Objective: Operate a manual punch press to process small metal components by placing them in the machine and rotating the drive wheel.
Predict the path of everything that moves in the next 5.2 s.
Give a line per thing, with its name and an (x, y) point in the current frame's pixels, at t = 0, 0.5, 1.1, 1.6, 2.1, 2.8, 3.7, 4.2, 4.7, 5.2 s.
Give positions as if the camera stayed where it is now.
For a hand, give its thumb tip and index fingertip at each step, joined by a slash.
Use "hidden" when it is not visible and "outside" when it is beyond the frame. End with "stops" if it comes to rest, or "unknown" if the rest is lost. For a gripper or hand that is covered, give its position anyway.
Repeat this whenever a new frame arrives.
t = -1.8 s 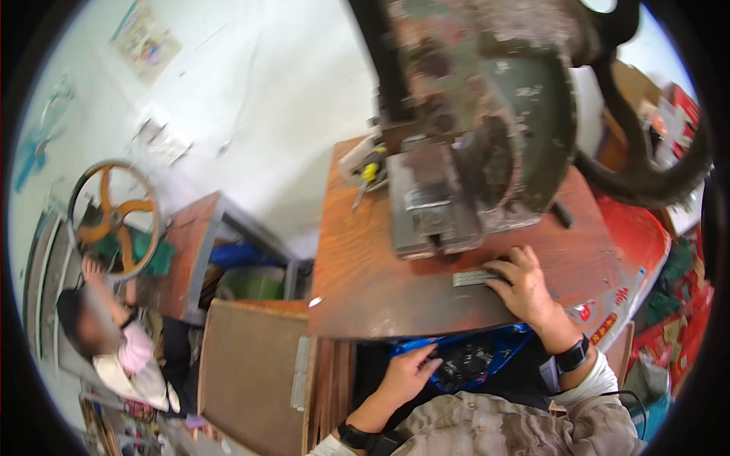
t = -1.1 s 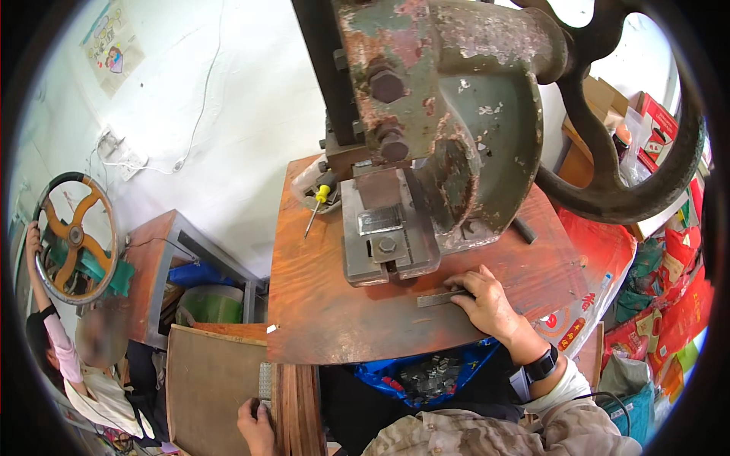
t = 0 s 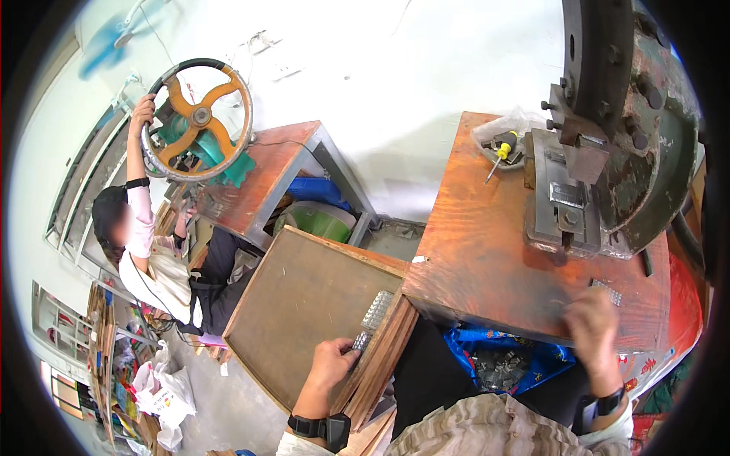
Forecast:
stack of metal link strips: (363, 340) (330, 320) (371, 308) (371, 302) (570, 279) (577, 287) (576, 297) (557, 298) (568, 239) (572, 194)
single metal link strip: (606, 292) (606, 292) (606, 292) (604, 289) (601, 294) (581, 288) hidden hidden hidden hidden
left hand: (358, 352)/(353, 344) (338, 320)/(336, 311) (382, 319)/(378, 303) (362, 309)/(362, 293) (542, 291)/(540, 273) (544, 301)/(549, 274) (539, 311)/(547, 282) (512, 308)/(514, 286) (555, 189)/(539, 179) (539, 182)/(553, 164)
right hand: (572, 318)/(570, 310) (389, 298)/(388, 298) (458, 322)/(451, 314) (611, 307)/(614, 298) (598, 310)/(609, 289) (570, 298)/(576, 269) (551, 308)/(558, 268) (568, 303)/(578, 264) (558, 306)/(563, 280) (557, 305)/(562, 280)

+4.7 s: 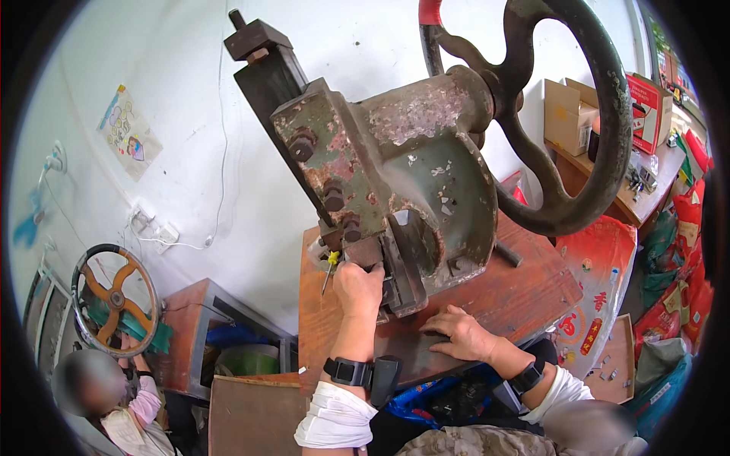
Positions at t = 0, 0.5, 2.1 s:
stack of metal link strips: (380, 318) (375, 275) (391, 271)
large dark press drive wheel: (511, 93) (511, 93) (537, 84)
left hand: (375, 270)/(361, 269) (362, 271)/(366, 251) (377, 278)/(378, 261)
right hand: (433, 347)/(424, 328) (432, 347)/(422, 329) outside

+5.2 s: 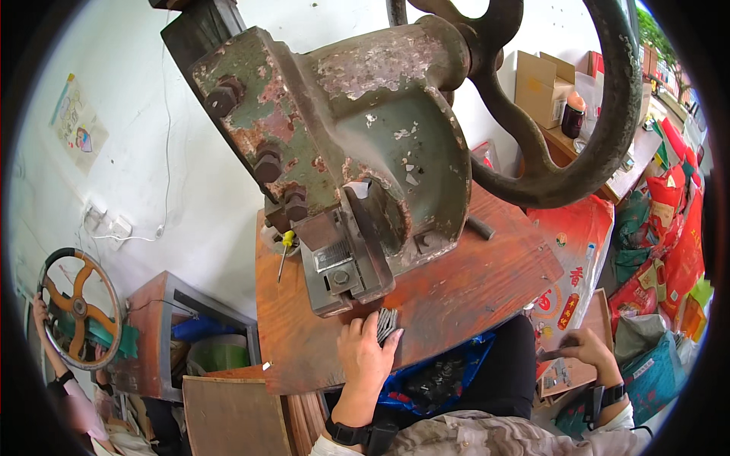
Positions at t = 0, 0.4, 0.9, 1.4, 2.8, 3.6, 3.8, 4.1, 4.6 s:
stack of metal link strips: (387, 325) (386, 328) (356, 361) (395, 371) hidden hidden hidden hidden hidden
dark-bottomed wooden tray: (234, 420) (234, 420) (234, 420) (234, 420) outside outside outside outside outside
left hand: (398, 335)/(374, 316) (397, 335)/(376, 315) (330, 350)/(361, 342) (404, 385)/(409, 375) outside outside stops
right hand: (559, 355)/(561, 346) (552, 356)/(556, 341) (480, 343)/(473, 326) (449, 301)/(444, 290) (368, 352)/(355, 355) (232, 448)/(226, 444) outside outside outside

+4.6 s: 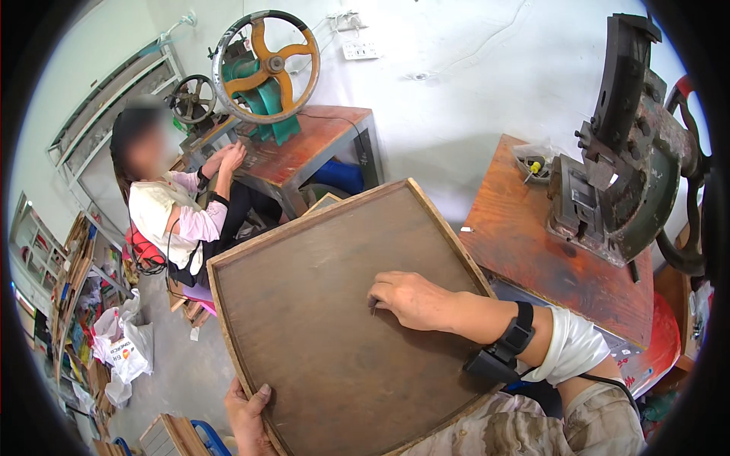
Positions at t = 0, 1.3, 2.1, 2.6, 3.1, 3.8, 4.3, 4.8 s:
dark-bottomed wooden tray: (351, 325) (254, 414) hidden hidden hidden hidden hidden hidden
small metal clasp pieces: hidden (302, 266) (302, 266) (302, 266) (302, 266) (302, 266) (300, 251) (299, 254)
left hand: (267, 387)/(255, 366) (248, 455)/outside (393, 329)/(388, 323) (416, 327)/(411, 316) (308, 312)/(295, 297) (289, 259)/(284, 253) (287, 265)/(295, 254) (291, 259)/(295, 250)
right hand: (382, 310)/(380, 305) (551, 303)/(553, 294) outside outside outside (605, 336)/(606, 330) (587, 317)/(586, 314) (587, 313)/(586, 312)

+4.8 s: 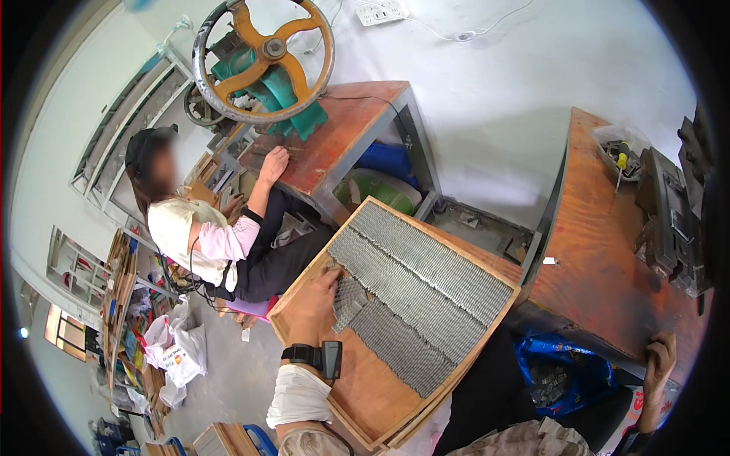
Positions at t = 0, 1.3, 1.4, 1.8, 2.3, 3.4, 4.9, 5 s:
small metal clasp pieces: (340, 277) (329, 270) (328, 275) (313, 279) (314, 309) (328, 304) (402, 371) (406, 372)
short metal link strip: (349, 295) (349, 295) (349, 295) (349, 295) (361, 297) (363, 298) (424, 361) (426, 361)
left hand: (332, 282)/(335, 270) (330, 275)/(327, 267) (330, 278)/(326, 270) (316, 276)/(315, 277) (318, 304)/(319, 303) (327, 307)/(330, 295) (412, 376)/(410, 357) (422, 377)/(416, 356)
right hand: (653, 352)/(653, 353) (656, 343)/(654, 343) (656, 344)/(655, 343) (582, 321)/(577, 314) (356, 295)/(357, 293) (348, 301)/(345, 292) (418, 379)/(408, 363) (426, 379)/(419, 362)

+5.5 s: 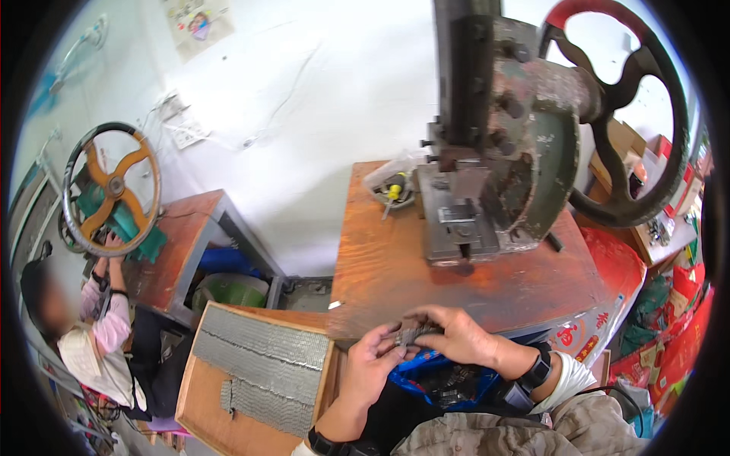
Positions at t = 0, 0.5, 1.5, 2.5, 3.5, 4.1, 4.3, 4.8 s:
small metal clasp pieces: (395, 337) (427, 312) (487, 303) (548, 423) hidden hidden hidden hidden
short metal link strip: (415, 332) (447, 313) (484, 306) (538, 426) hidden hidden hidden hidden
left hand: (397, 347)/(392, 328) (425, 322)/(427, 306) (477, 309)/(479, 298) (518, 286)/(513, 270) (245, 418)/(221, 406) (242, 406)/(225, 388) (238, 404)/(225, 386) (241, 399)/(232, 382)
right hand: (417, 344)/(405, 318) (461, 315)/(451, 294) (491, 311)/(493, 293) (547, 424)/(548, 424) (568, 358)/(567, 354) (514, 357)/(507, 359) (510, 360)/(502, 362) (496, 361)/(489, 362)

